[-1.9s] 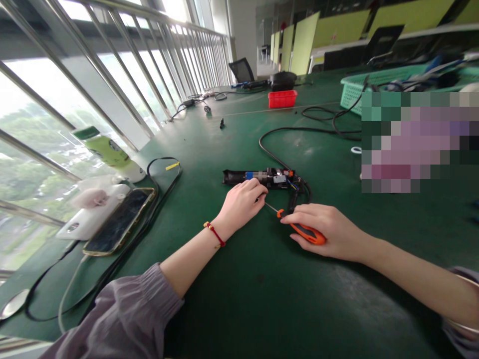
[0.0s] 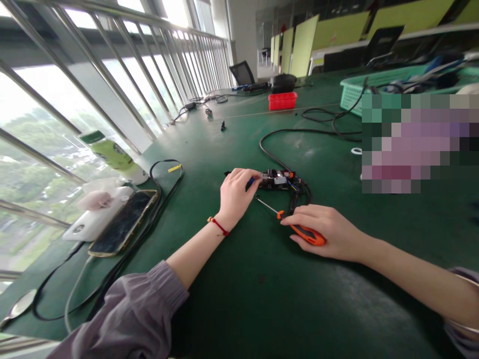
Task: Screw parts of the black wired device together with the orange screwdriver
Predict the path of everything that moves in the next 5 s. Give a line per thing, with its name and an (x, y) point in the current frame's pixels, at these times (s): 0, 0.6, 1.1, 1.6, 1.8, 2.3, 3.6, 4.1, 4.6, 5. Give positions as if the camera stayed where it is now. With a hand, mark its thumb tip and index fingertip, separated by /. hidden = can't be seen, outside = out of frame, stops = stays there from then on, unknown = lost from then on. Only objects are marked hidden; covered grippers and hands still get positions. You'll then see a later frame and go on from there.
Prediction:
orange and black screwdriver: (296, 227) (296, 226) (298, 227) (329, 198) (332, 189) (315, 214) (312, 215) (313, 211) (315, 213) (318, 214)
black wired device: (261, 179) (261, 180) (263, 178) (262, 179) (262, 179) (254, 180) (251, 183) (251, 186) stops
left hand: (259, 181)/(260, 180) (280, 177)/(280, 179) (258, 183)/(263, 181) (256, 194)/(259, 195) (256, 192)/(260, 192) (265, 192)/(271, 191) (262, 192)/(252, 179) (266, 195)/(252, 183) stops
right hand: (294, 238)/(283, 227) (295, 237)/(283, 226) (297, 238)/(285, 227) (321, 204)/(315, 196) (325, 192)/(322, 190) (310, 221)/(308, 218) (312, 222)/(310, 215) (313, 219)/(311, 211) (315, 221)/(313, 214) (318, 223)/(314, 216)

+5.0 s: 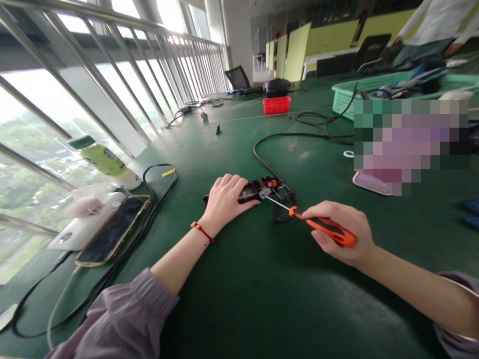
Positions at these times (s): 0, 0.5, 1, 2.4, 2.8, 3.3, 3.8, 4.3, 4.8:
black wired device: (245, 192) (246, 193) (246, 192) (246, 192) (246, 192) (254, 189) stops
left hand: (260, 201)/(246, 189) (259, 202)/(249, 189) (260, 202)/(249, 188) (260, 201)/(248, 188) (258, 202)/(250, 188) (259, 197)/(260, 184) stops
right hand: (309, 229)/(305, 222) (308, 229)/(312, 218) (308, 230)/(311, 217) (305, 231)/(308, 220) (307, 231)/(311, 221) (306, 231)/(309, 220) (310, 226)/(311, 213) (309, 228)/(311, 217) (307, 230)/(310, 217)

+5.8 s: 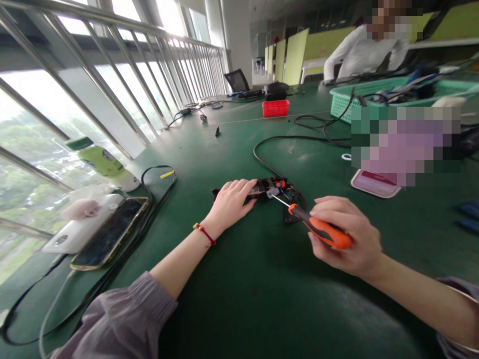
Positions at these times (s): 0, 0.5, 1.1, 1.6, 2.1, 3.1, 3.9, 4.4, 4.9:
orange and black screwdriver: (306, 218) (309, 224) (305, 218) (308, 225) (309, 220) (309, 223) (322, 221) stops
right hand: (309, 233)/(311, 219) (306, 234)/(309, 223) (308, 231)/(310, 219) (306, 234)/(306, 224) (308, 231)/(311, 217) (307, 233)/(309, 219) (321, 222)/(316, 226) stops

